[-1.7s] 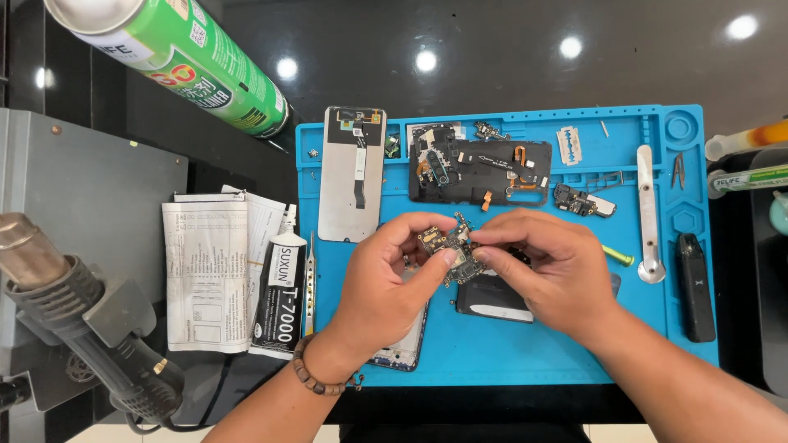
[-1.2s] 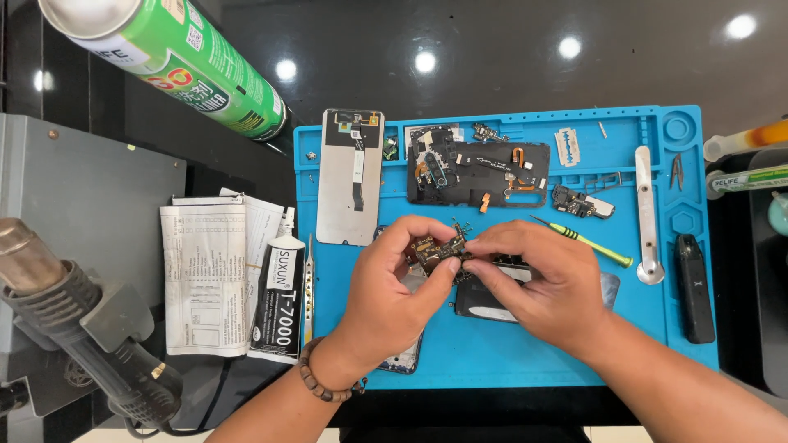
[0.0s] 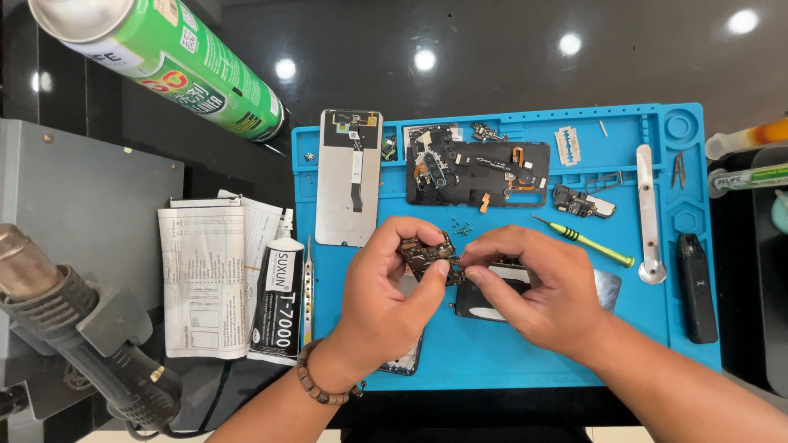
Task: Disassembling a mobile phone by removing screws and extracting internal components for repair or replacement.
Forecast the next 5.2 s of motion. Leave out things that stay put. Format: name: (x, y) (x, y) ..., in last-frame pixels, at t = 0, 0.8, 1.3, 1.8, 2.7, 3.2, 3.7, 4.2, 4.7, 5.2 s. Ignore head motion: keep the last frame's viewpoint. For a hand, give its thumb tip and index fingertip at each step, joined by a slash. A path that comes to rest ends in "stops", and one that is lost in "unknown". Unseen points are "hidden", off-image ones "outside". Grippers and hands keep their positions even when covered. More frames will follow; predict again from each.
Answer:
phone motherboard: (432, 257) (445, 259) (442, 260) (441, 254) (392, 228) (414, 224) (427, 229) (447, 245) (447, 248) (453, 252)
small camera module with orange flex cable: (485, 202) (485, 202) (485, 202) (485, 202) (485, 202) (485, 202) (486, 215) (488, 240) (480, 242) (477, 245)
left hand: (441, 261)/(439, 244) (455, 269)/(453, 250) (445, 266)/(451, 244) (437, 257)/(443, 236) (389, 225)/(382, 203) (405, 236)/(399, 201) (422, 242)/(418, 205) (449, 256)/(437, 222) (452, 260)/(448, 230) (461, 267)/(460, 237)
right hand: (470, 269)/(471, 256) (475, 267)/(476, 266) (472, 264)/(470, 269) (488, 243)/(484, 252) (456, 238)/(454, 239) (515, 199)/(499, 190) (490, 213)/(494, 210) (500, 239)/(487, 226) (484, 250)/(487, 236) (478, 255)/(488, 244)

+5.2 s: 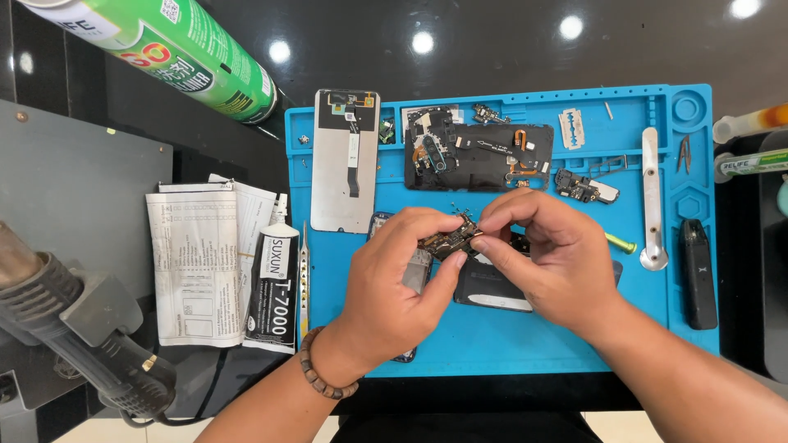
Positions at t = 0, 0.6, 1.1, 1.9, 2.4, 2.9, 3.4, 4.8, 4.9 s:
right hand: (476, 241)/(487, 230) (471, 248)/(482, 245) (475, 249)/(485, 249) (476, 252)/(486, 249) (472, 252)/(481, 249) (469, 252)/(480, 247) (468, 259)/(475, 246) (468, 244)/(482, 243) (470, 242)/(481, 241)

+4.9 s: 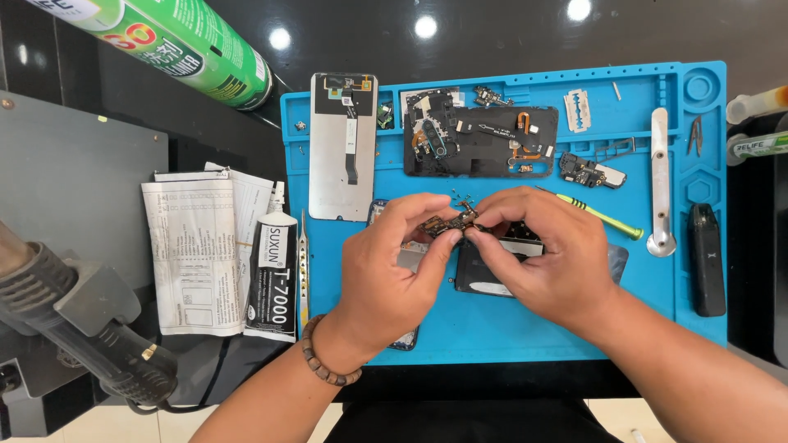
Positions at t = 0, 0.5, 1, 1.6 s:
left hand: (455, 234)/(446, 200) (453, 236)/(445, 202) (451, 237)/(445, 205) (456, 242)/(454, 218)

